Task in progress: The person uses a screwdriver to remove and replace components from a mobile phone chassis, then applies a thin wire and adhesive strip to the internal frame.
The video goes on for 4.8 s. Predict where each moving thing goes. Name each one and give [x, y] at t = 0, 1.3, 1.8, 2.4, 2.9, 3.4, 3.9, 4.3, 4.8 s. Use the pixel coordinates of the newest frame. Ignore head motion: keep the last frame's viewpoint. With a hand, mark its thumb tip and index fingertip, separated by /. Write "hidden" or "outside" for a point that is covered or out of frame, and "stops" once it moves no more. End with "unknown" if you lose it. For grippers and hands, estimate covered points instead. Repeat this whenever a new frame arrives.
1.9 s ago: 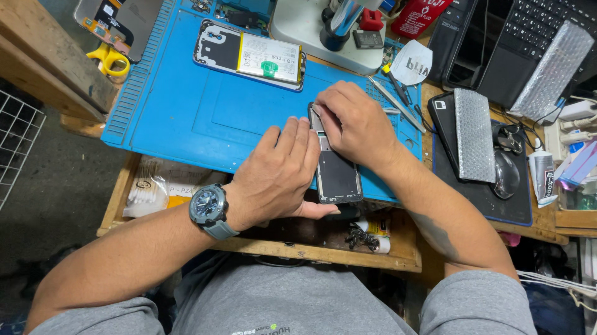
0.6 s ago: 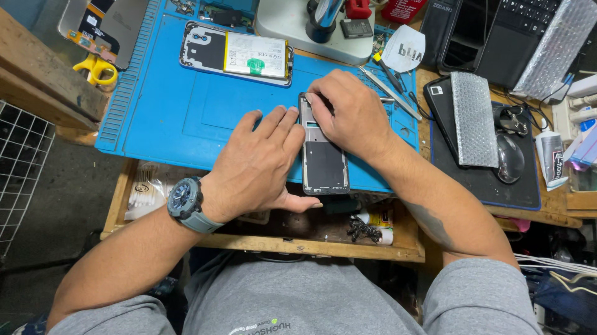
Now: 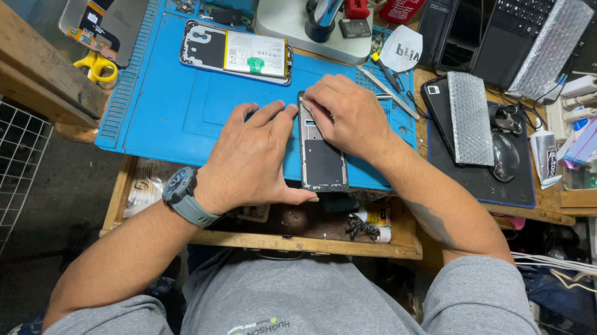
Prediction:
thin silver screwdriver: [383, 97] [394, 113] [390, 96] [386, 96] [386, 118] [387, 129] [387, 133] [387, 144] [391, 119]
right hand: [307, 103]/[311, 98] [318, 118]/[321, 110] [311, 95]/[314, 92] [308, 99]/[311, 95] [308, 127]/[311, 120] [306, 139]/[308, 131] [308, 146]/[309, 135] [309, 159]/[309, 148] [312, 122]/[316, 116]

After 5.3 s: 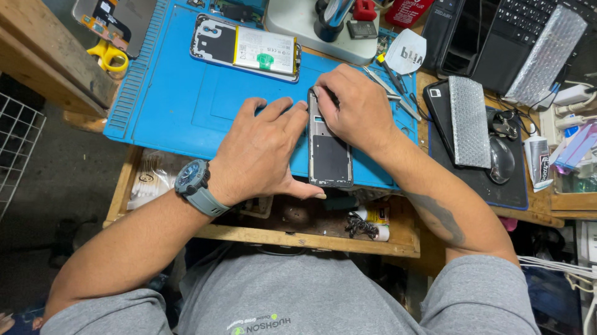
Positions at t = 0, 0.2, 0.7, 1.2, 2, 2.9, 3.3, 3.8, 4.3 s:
black phone chassis frame: [329, 138] [330, 138] [328, 138] [327, 135] [328, 137] [342, 141] [333, 106] [312, 119] [295, 131]
thin silver screwdriver: [394, 97] [393, 96] [393, 119] [395, 151] hidden hidden hidden hidden hidden
left hand: [321, 198]/[298, 112] [321, 198]/[298, 113] [319, 199]/[297, 109] [319, 196]/[306, 115] [323, 196]/[306, 117] [313, 202]/[302, 120] [333, 190]/[314, 81] [329, 192]/[310, 51] [297, 208]/[294, 57]
right hand: [317, 91]/[320, 88] [317, 93]/[320, 89] [316, 126]/[318, 119] [318, 168]/[317, 155] [321, 116]/[321, 90] [353, 174]/[325, 119] [329, 124]/[328, 98] [320, 91]/[305, 104] [316, 95]/[316, 83]

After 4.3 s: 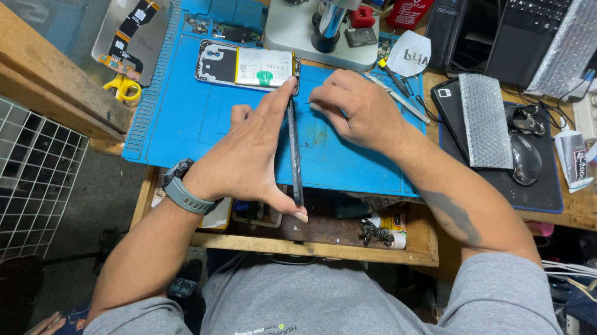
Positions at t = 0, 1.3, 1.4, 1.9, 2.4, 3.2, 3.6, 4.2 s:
thin silver screwdriver: hidden [380, 111] [380, 109] [381, 97] [381, 99] [380, 97] [381, 109] [376, 96]
right hand: [316, 110]/[315, 98] [309, 127]/[309, 119] [308, 121]/[310, 113] [302, 113]/[307, 107] [302, 120]/[306, 115] [300, 117]/[304, 112] [305, 134]/[306, 127] [301, 113]/[304, 106]

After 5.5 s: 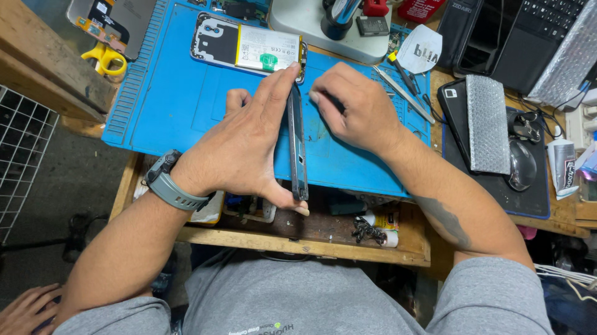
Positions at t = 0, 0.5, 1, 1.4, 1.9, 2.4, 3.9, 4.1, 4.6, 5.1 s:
thin silver screwdriver: [390, 93] [391, 93] [393, 91] [392, 90] [391, 91] [394, 100] [390, 119] [389, 118] [391, 103] [395, 107]
right hand: [312, 100]/[315, 92] [309, 103]/[310, 93] [312, 101]/[312, 93] [311, 106]/[310, 95] [310, 103]/[311, 94] [314, 118]/[311, 107] [312, 137]/[311, 128] [321, 153]/[313, 144] [310, 113]/[314, 105] [318, 139]/[313, 130]

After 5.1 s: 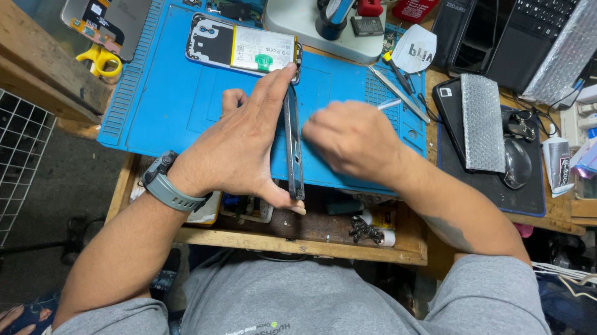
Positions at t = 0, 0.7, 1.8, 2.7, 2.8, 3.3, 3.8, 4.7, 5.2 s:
black phone chassis frame: [293, 141] [292, 141] [293, 141] [291, 141] [290, 141] [291, 140] [292, 139] [274, 100] [274, 97]
thin silver screwdriver: [388, 104] [388, 107] [390, 128] [386, 117] [379, 126] [385, 98] [390, 127] [380, 81] [378, 82]
left hand: [291, 217]/[285, 64] [292, 219]/[283, 64] [285, 212]/[285, 66] [286, 214]/[284, 66] [287, 215]/[283, 65] [291, 213]/[284, 64] [289, 212]/[283, 63] [294, 172]/[265, 34] [293, 171]/[269, 44]
right hand: [312, 136]/[308, 128] [314, 146]/[308, 138] [313, 156]/[307, 148] [312, 155]/[307, 147] [315, 169]/[307, 161] [305, 114]/[308, 105] [313, 159]/[308, 149] [294, 92]/[298, 86] [290, 94]/[294, 86]

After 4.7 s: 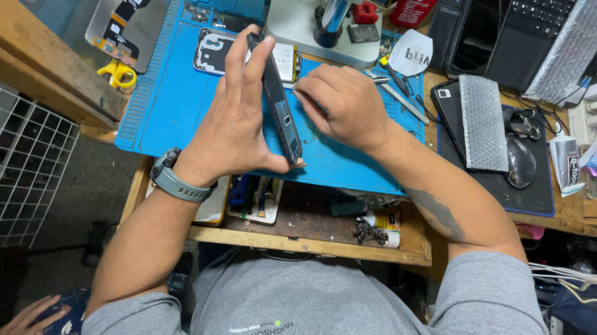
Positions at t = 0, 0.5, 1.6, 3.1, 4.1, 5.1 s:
thin silver screwdriver: [380, 80] [377, 81] [377, 95] [381, 98] [384, 113] [382, 108]
left hand: [298, 171]/[266, 38] [297, 171]/[270, 48] [293, 173]/[269, 50] stops
right hand: [296, 94]/[300, 87] [293, 95]/[296, 88] [293, 110]/[295, 102] [297, 109]/[300, 102] [302, 127]/[303, 119] [301, 126]/[303, 116]

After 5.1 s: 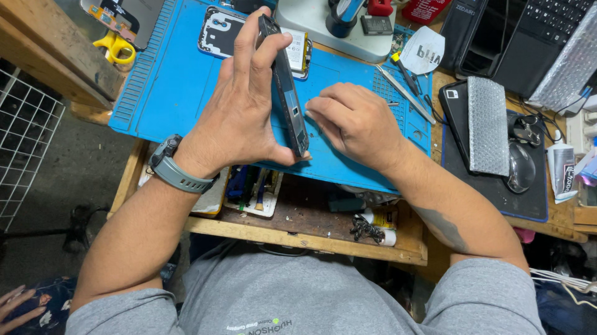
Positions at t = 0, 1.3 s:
right hand: [309, 118]/[311, 108] [318, 132]/[316, 123]

